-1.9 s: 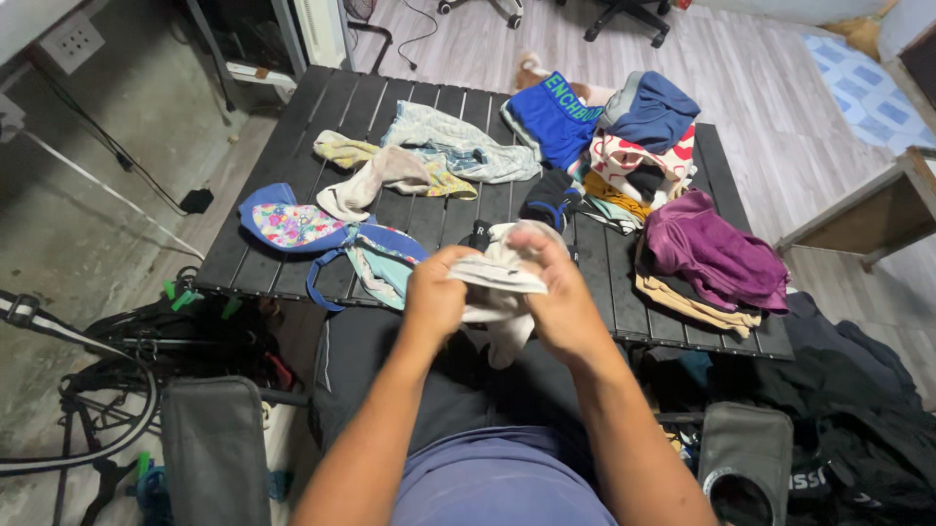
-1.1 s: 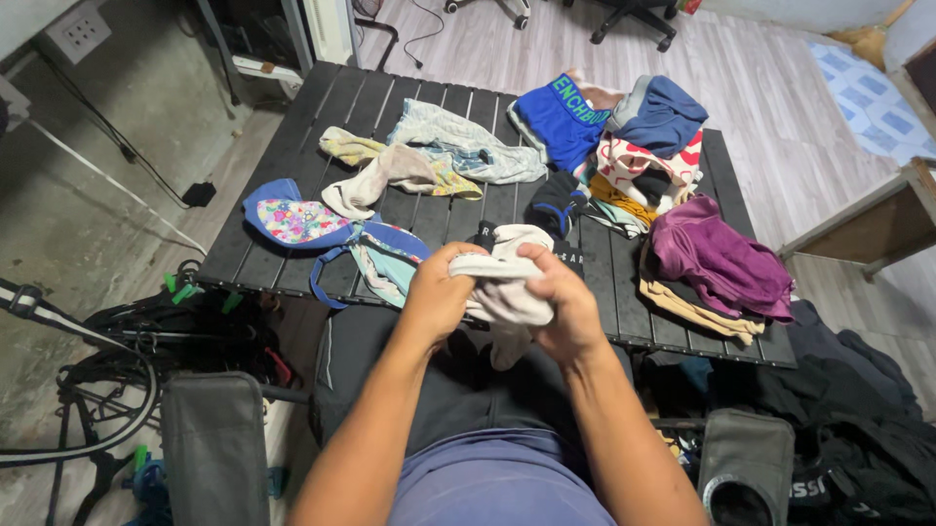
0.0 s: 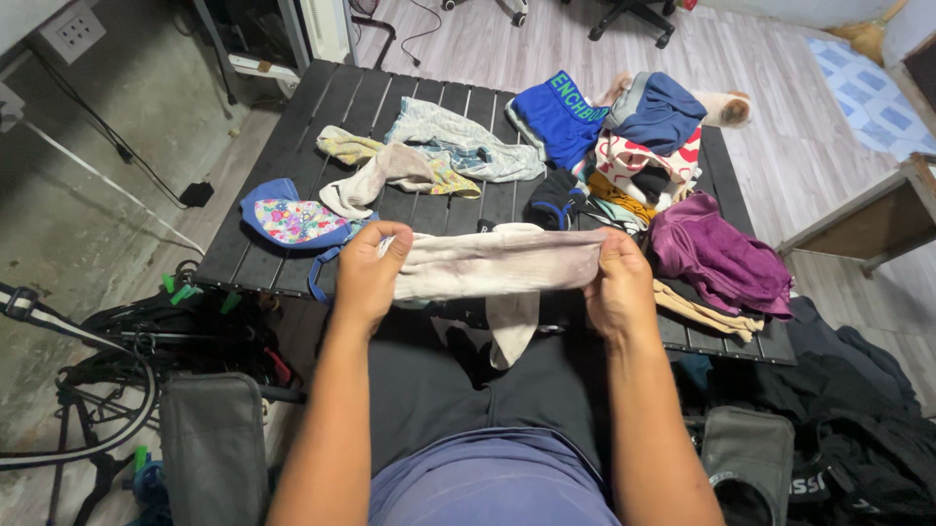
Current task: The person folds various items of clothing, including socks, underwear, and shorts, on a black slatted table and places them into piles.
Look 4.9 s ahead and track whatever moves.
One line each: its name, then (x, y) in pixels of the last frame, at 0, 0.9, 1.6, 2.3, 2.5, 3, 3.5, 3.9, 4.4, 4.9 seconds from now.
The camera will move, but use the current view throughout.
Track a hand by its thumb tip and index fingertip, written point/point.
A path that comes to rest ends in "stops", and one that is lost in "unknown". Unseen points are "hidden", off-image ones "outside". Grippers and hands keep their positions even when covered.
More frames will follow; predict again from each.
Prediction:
white sock with stained sole: (494, 266) (494, 268) (541, 255) (589, 258) (600, 261) (570, 259) (527, 260) (534, 259) (541, 256) (530, 268)
stained white sock: (374, 175) (374, 175) (389, 161) (404, 146) (416, 200) (453, 237) (496, 247) (517, 252) (517, 256) (502, 275)
left hand: (412, 231)/(412, 232) (390, 231)/(391, 200) (370, 181)/(365, 152) (363, 161)/(368, 137) (406, 202)/(394, 177) (403, 236)/(428, 191) (491, 309)/(516, 244) (511, 280)/(519, 268) (497, 263)/(495, 250) (485, 264)/(492, 261)
right hand: (614, 226)/(590, 226) (613, 243)/(585, 240) (548, 248)/(549, 223) (608, 237)/(600, 230) (618, 234)/(607, 231) (587, 242)/(589, 224) (498, 309)/(556, 213) (542, 267)/(548, 232) (537, 280)/(566, 231) (518, 294)/(557, 258)

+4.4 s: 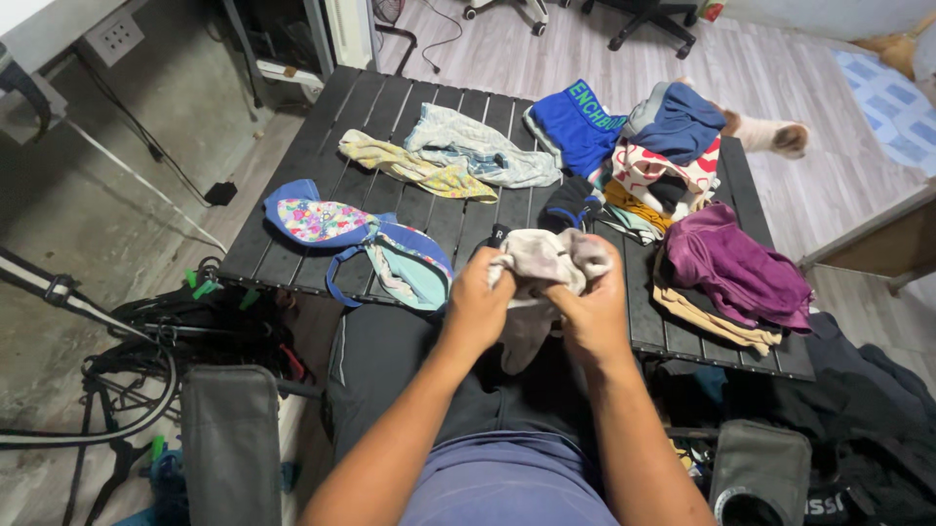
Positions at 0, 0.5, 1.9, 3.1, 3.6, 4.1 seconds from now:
white sock with stained sole: (553, 263) (542, 276) (549, 259) (494, 265) (486, 262) (497, 284)
stained white sock: (529, 263) (514, 281) (535, 259) (484, 268) (477, 262) (489, 287)
left hand: (509, 270)/(507, 257) (497, 270)/(504, 268) (551, 303)/(531, 273) (491, 288)/(466, 259) (472, 267)/(457, 243) (491, 325)/(481, 263)
right hand: (548, 287)/(578, 239) (529, 300)/(568, 266) (547, 263)/(575, 242) (530, 294)/(525, 270) (484, 306)/(487, 296) (515, 292)/(523, 275)

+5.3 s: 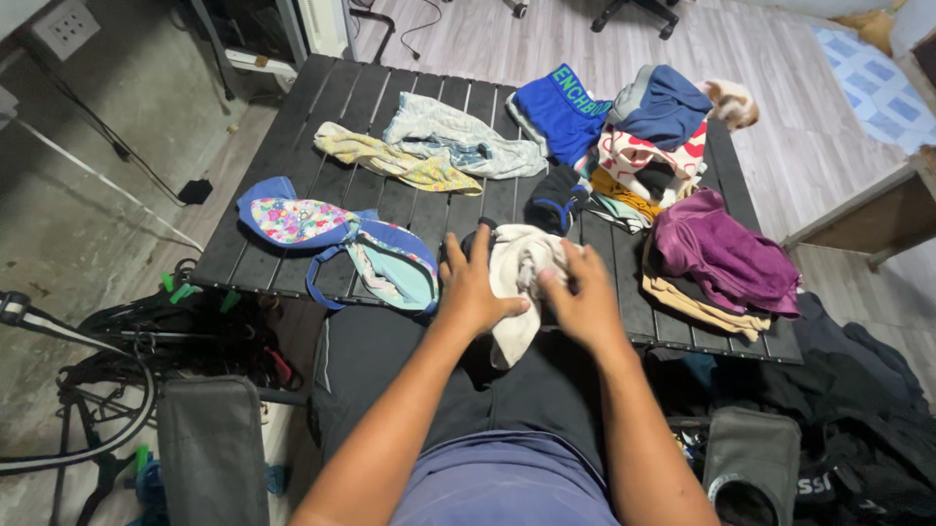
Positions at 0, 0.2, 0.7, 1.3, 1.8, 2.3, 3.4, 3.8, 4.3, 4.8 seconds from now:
white sock with stained sole: (538, 263) (544, 262) (525, 242) (279, 128) (303, 134) stops
stained white sock: (532, 266) (538, 265) (520, 245) (280, 131) (301, 137) stops
cream white sock: (512, 298) (516, 297) (497, 301) (326, 182) stops
black underwear with lettered waistband: (484, 251) (486, 253) (473, 244) (253, 173) (277, 195) stops
blue floral bra: (345, 234) (345, 234) (345, 234) (345, 234) (363, 248) (408, 264) (483, 270) (514, 261) (506, 269) (532, 287)
left hand: (523, 310)/(477, 231) (526, 284)/(454, 232) (511, 255)/(481, 227) (302, 157)/(242, 159) (355, 295)/(325, 233) (383, 267)/(359, 237) (429, 265)/(427, 256) (487, 297)/(480, 268) (461, 285)/(455, 253) (491, 296)/(500, 261)
right hand: (541, 274)/(563, 238) (544, 275)/(565, 242) (547, 279)/(545, 233) (387, 285)/(387, 237) (433, 264)/(427, 242) (475, 326)/(445, 261) (547, 269)/(550, 258) (504, 292)/(514, 271) (523, 291)/(566, 261) (551, 302)/(546, 248)

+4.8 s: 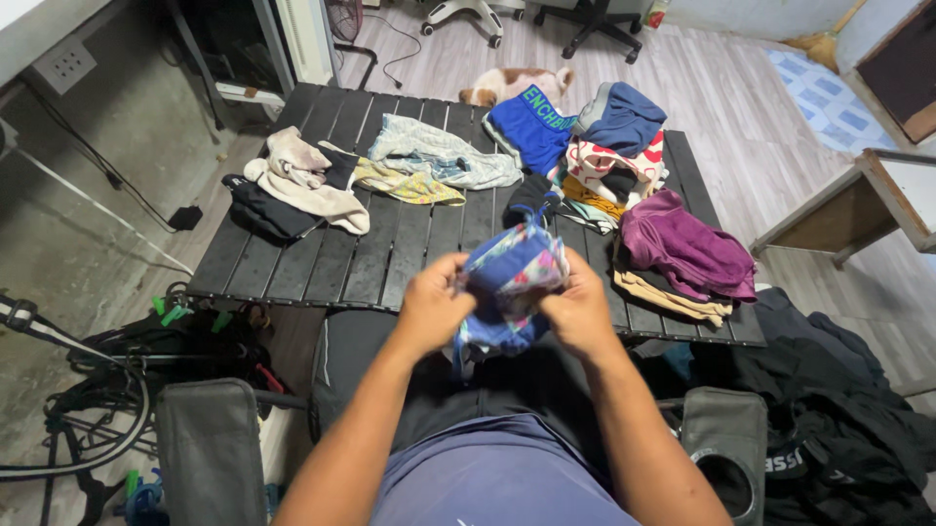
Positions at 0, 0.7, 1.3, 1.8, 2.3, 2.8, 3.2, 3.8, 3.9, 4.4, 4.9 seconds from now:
blue floral bra: (510, 278) (503, 260) (523, 257) (622, 249) (726, 214) (695, 215) (678, 213) (701, 235) stops
blue striped briefs with pale lining: (439, 156) (439, 156) (439, 156) (439, 156) (439, 156) (439, 156) (439, 156) (439, 156) (440, 159) (455, 184) (545, 264)
yellow patterned underwear: (402, 183) (402, 183) (402, 183) (402, 183) (402, 183) (402, 183) (402, 183) (388, 164) (392, 180) stops
left hand: (475, 296)/(483, 262) (467, 256)/(455, 229) (500, 284)/(466, 239) (599, 287)/(571, 222) (685, 210)/(664, 168) (667, 241)/(667, 217) (648, 250)/(657, 223) (463, 208)/(460, 194) (468, 190)/(462, 174) (453, 103)/(456, 68) (518, 297)/(507, 257)
right hand: (531, 296)/(524, 246) (541, 272)/(533, 265) (555, 293)/(562, 240) (622, 271)/(616, 255) (726, 228)/(721, 216) (671, 231)/(689, 213) (660, 236)/(684, 213) (519, 238)/(519, 220) (515, 239)/(518, 217) (537, 185)/(548, 152) (566, 182)/(548, 181)

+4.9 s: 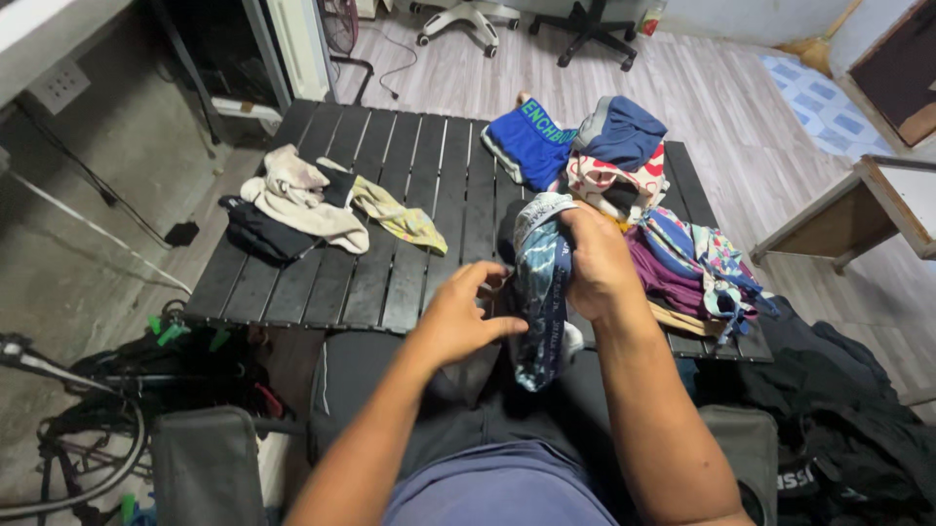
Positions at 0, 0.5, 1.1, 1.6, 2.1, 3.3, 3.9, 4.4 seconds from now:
blue striped briefs with pale lining: (543, 288) (511, 302) (466, 339) (518, 300) (511, 289) (482, 273) (500, 284) (509, 256)
left hand: (516, 323)/(504, 283) (433, 255)/(459, 254) (411, 266)/(454, 262) (394, 240)/(434, 241) (420, 293)/(396, 290) (448, 258)/(482, 227) (400, 240)/(424, 227) (402, 234)/(408, 227)
right hand: (562, 209)/(544, 207) (576, 265)/(564, 269) (527, 306)/(494, 313) (626, 262)/(577, 273) (584, 362)/(583, 337) (513, 274)/(533, 248) (615, 251)/(607, 230) (619, 227)/(619, 211)

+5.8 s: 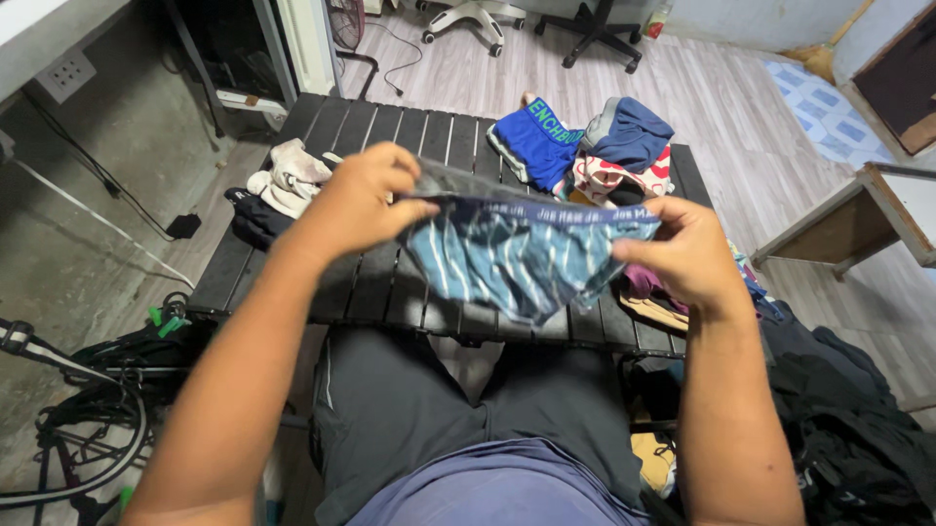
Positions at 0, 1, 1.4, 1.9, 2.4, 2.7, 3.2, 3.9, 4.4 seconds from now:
blue striped briefs with pale lining: (524, 251) (545, 278) (520, 269) (526, 279) (472, 291) (490, 286) (513, 260) (499, 318) (498, 325)
left hand: (437, 212)/(408, 201) (482, 261)/(512, 238) (455, 240)/(498, 216) (477, 274)/(513, 239) (436, 255)/(448, 261) (441, 261)/(458, 204) (419, 201)/(427, 183) (435, 322)/(436, 298) (472, 357)/(474, 315)
right hand: (617, 248)/(625, 226) (586, 270)/(576, 210) (604, 205)/(612, 197) (614, 190)/(621, 175) (510, 292)/(517, 298) (559, 268)/(551, 270) (638, 216)/(601, 217) (560, 360)/(566, 283) (524, 256)/(532, 256)

